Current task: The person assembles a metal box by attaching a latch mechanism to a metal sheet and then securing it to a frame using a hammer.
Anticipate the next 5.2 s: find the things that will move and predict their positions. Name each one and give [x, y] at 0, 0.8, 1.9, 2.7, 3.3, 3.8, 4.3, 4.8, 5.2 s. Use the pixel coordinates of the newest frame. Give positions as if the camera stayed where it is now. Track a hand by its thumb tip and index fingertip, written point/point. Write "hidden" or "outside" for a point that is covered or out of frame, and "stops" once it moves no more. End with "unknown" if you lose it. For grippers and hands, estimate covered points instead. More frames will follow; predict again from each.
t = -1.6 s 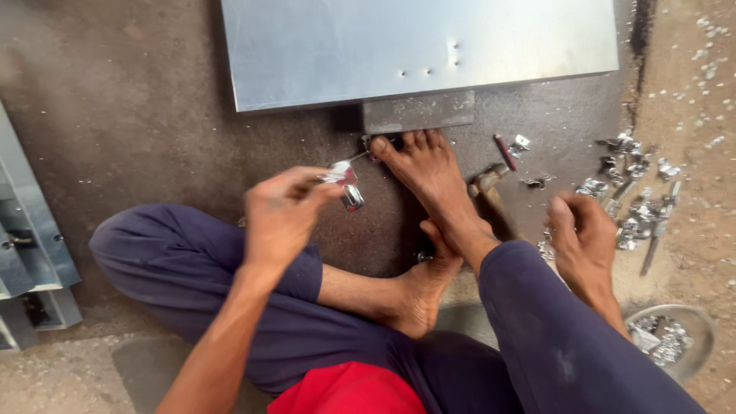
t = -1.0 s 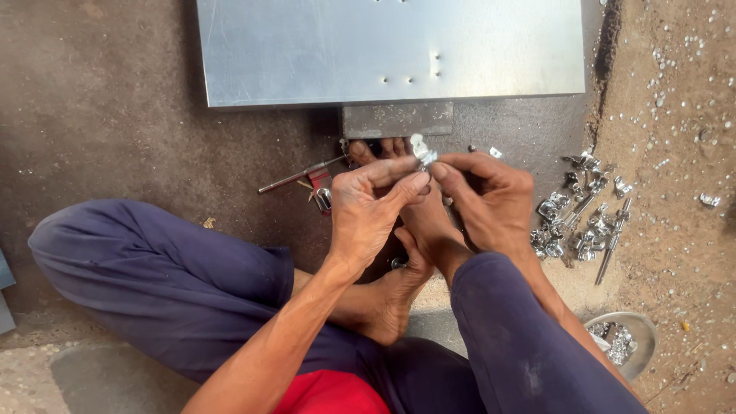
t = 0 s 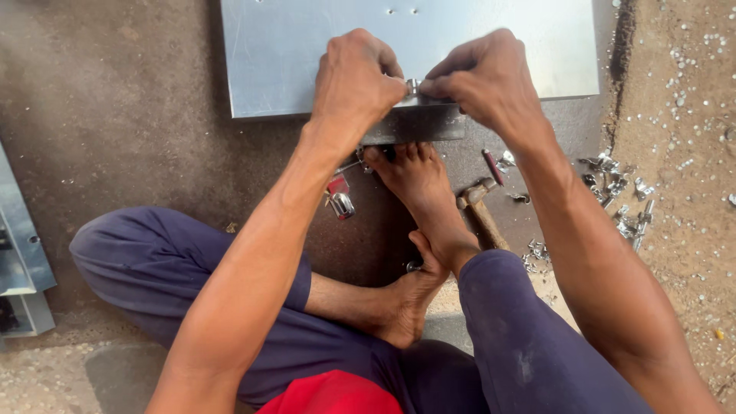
galvanized sheet-metal door panel: [411, 51] outside [377, 7] outside [374, 6] [378, 13] [376, 19] [367, 12] [377, 21]
wooden-handled hammer: [483, 219] [483, 219] [483, 219] [483, 219] [483, 219] [483, 219] [483, 219] [508, 235] [491, 126]
rectangular steel anvil block: [414, 124] [414, 124] [436, 136] hidden hidden hidden hidden [437, 102] [437, 102]
small chrome latch staple bracket: [412, 87] [494, 44] hidden hidden hidden hidden hidden hidden hidden
left hand: [391, 85]/[393, 79] [306, 85]/[320, 49] [399, 64]/[404, 63] [404, 122]/[407, 116] [400, 125]/[400, 119] [398, 119]/[399, 114] [403, 118]/[399, 110] [391, 98]/[381, 76] [398, 98]/[386, 72]
right hand: [437, 84]/[437, 78] [436, 31]/[468, 13] [428, 127]/[450, 96] [513, 95]/[503, 105] [498, 103]/[497, 116] [500, 99]/[497, 115] [397, 165]/[386, 142] [368, 165]/[379, 140] [385, 175]/[373, 155]

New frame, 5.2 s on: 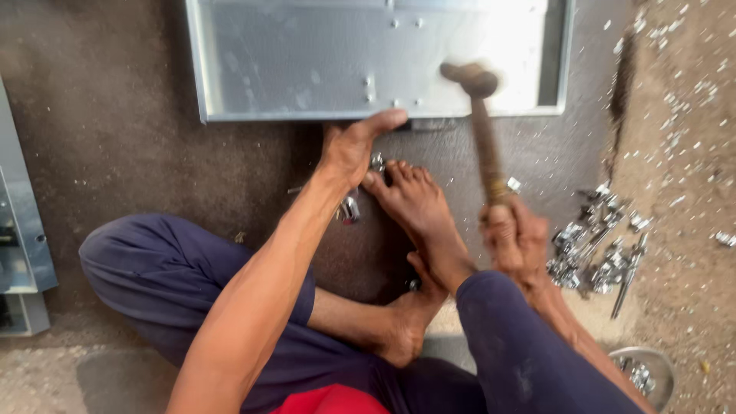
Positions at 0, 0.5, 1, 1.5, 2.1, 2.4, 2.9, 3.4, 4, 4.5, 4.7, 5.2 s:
galvanized sheet-metal door panel: [379, 52] [376, 52] [409, 30] [432, 29] [453, 43] [440, 51] [447, 55] [408, 59] stops
wooden-handled hammer: [485, 149] [473, 153] [591, 61] [583, 58] [530, 152] [672, 275] [511, 164] [540, 230] stops
small square chrome bolt guide: [512, 185] [512, 185] [512, 185] [512, 185] [512, 185] [512, 185] [512, 185] [512, 185] [503, 195] [495, 204] [498, 205] [503, 199]
left hand: [397, 122]/[387, 97] [397, 125]/[379, 94] [387, 102]/[386, 99] [429, 99]/[416, 101] [417, 120]/[381, 78] [407, 117]/[370, 77] [411, 114]/[387, 85] [510, 186]/[500, 187] [485, 133]/[504, 134] [496, 213]/[501, 196] [502, 216]/[499, 204] [505, 210]/[504, 202]
right hand: [384, 194]/[372, 174] [377, 192]/[367, 174] [521, 138]/[525, 147] [505, 112]/[529, 118] [386, 197]/[377, 169] [377, 200]/[367, 180] [375, 197]/[371, 172] [535, 249]/[538, 241] [557, 272]/[565, 269] [520, 293]/[528, 285] [524, 286]/[529, 280] [531, 213]/[541, 201]

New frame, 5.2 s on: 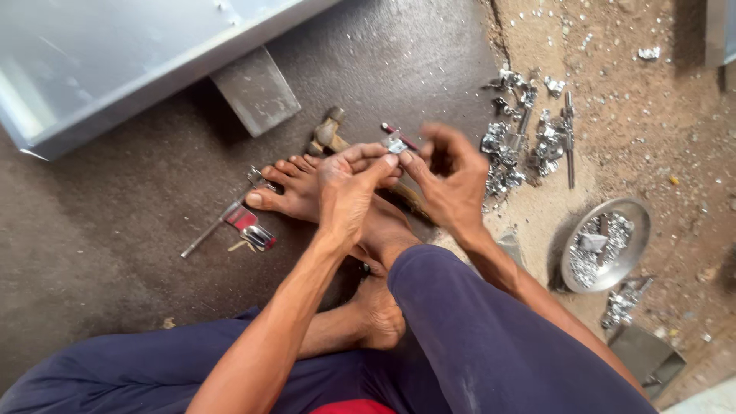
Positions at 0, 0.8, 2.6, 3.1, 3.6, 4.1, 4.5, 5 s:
galvanized sheet-metal door panel: [121, 48] [121, 48] outside outside outside outside outside [216, 14]
small square chrome bolt guide: [394, 144] [391, 165] outside outside hidden hidden hidden hidden
left hand: [393, 158]/[390, 149] [383, 173]/[382, 162] outside outside [264, 89]/[256, 73] [243, 119]/[250, 104] [244, 104]/[240, 93] [296, 155]/[280, 130]
right hand: [422, 148]/[428, 130] [481, 216]/[477, 204] outside outside [318, 35]/[307, 52] [299, 77]/[298, 76] [315, 82]/[349, 58] [355, 127]/[372, 98]

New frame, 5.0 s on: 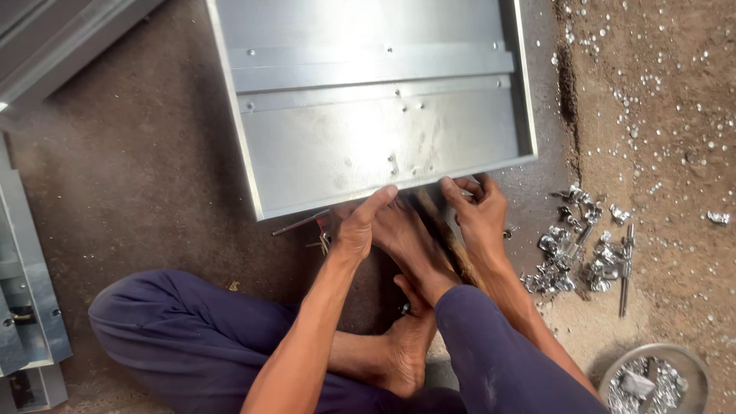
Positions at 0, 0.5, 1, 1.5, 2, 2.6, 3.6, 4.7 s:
galvanized sheet-metal door panel: [375, 86] [381, 98] [393, 107] [400, 112] [401, 100] [448, 91] [399, 77] [399, 94]
wooden-handled hammer: [449, 241] [481, 261] [429, 193] [625, 298] [459, 206] [472, 275] [472, 275] [444, 187]
left hand: [394, 197]/[384, 176] [381, 193]/[366, 168] [387, 192]/[372, 170] [387, 193]/[365, 165] [387, 197]/[359, 168] [415, 139]/[424, 140] [276, 131]/[264, 132] [306, 139]/[268, 163]
right hand: [446, 190]/[464, 173] [498, 288]/[495, 280] [467, 240]/[467, 254] [491, 249]/[489, 258] [482, 254]/[483, 255] [418, 187]/[425, 170] [417, 182]/[412, 156] [472, 242]/[476, 243]

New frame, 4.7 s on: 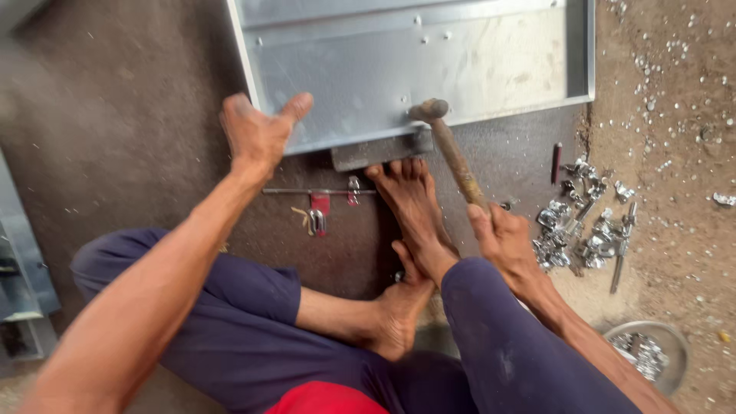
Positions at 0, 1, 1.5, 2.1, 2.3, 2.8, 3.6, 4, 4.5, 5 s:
galvanized sheet-metal door panel: [414, 58] outside [439, 70] [424, 105] [403, 102] stops
wooden-handled hammer: [455, 161] [469, 205] [487, 229] [504, 254] [509, 261] stops
small chrome latch staple bracket: hidden hidden hidden [352, 49] [319, 72] [319, 72] [319, 72] [319, 72] [319, 72] hidden
small square chrome bolt guide: hidden hidden outside [366, 86] [365, 91] [365, 91] [365, 91] [365, 91] hidden hidden
sliding latch bolt with red and chrome hasp: [320, 199] [320, 199] [320, 199] [296, 216] [296, 188] [328, 207] [443, 124] [420, 95] [379, 71] [332, 55]
left hand: [311, 101]/[269, 124] [441, 116]/[394, 75] [287, 57]/[326, 71] [319, 215]/[329, 198] [278, 174]/[270, 169] [328, 193]/[327, 184] [484, 156]/[489, 143] [470, 120]/[474, 114] [403, 71]/[407, 73] [369, 76]/[362, 70]
right hand: [477, 220]/[479, 221] [470, 239]/[472, 230] [504, 205]/[482, 185] [487, 227]/[469, 238] [550, 241]/[545, 238] [547, 253]/[549, 247] [544, 276]/[545, 263] [536, 280]/[539, 272] [576, 252]/[579, 253] [380, 50]/[386, 56]

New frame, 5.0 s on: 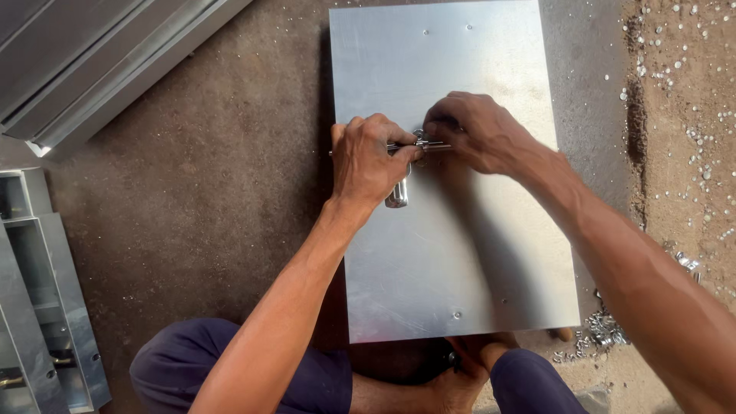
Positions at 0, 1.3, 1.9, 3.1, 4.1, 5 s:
galvanized sheet-metal door panel: [449, 161] [449, 161] [449, 161] [712, 157] [435, 146] [405, 89]
rectangular steel anvil block: [434, 227] [434, 227] [434, 227] [434, 227] hidden [467, 223]
sliding latch bolt with red and chrome hasp: [397, 149] [388, 157] [383, 160] outside [510, 255] [487, 193]
left hand: [420, 151]/[413, 146] [413, 149]/[414, 143] [412, 152]/[415, 146] outside [407, 286]/[417, 272] [379, 138]/[406, 114]
right hand: [432, 127]/[435, 129] [436, 146]/[430, 138] [425, 152]/[451, 125] [632, 236]/[636, 181] [518, 192]/[473, 170] [455, 263]/[479, 201]

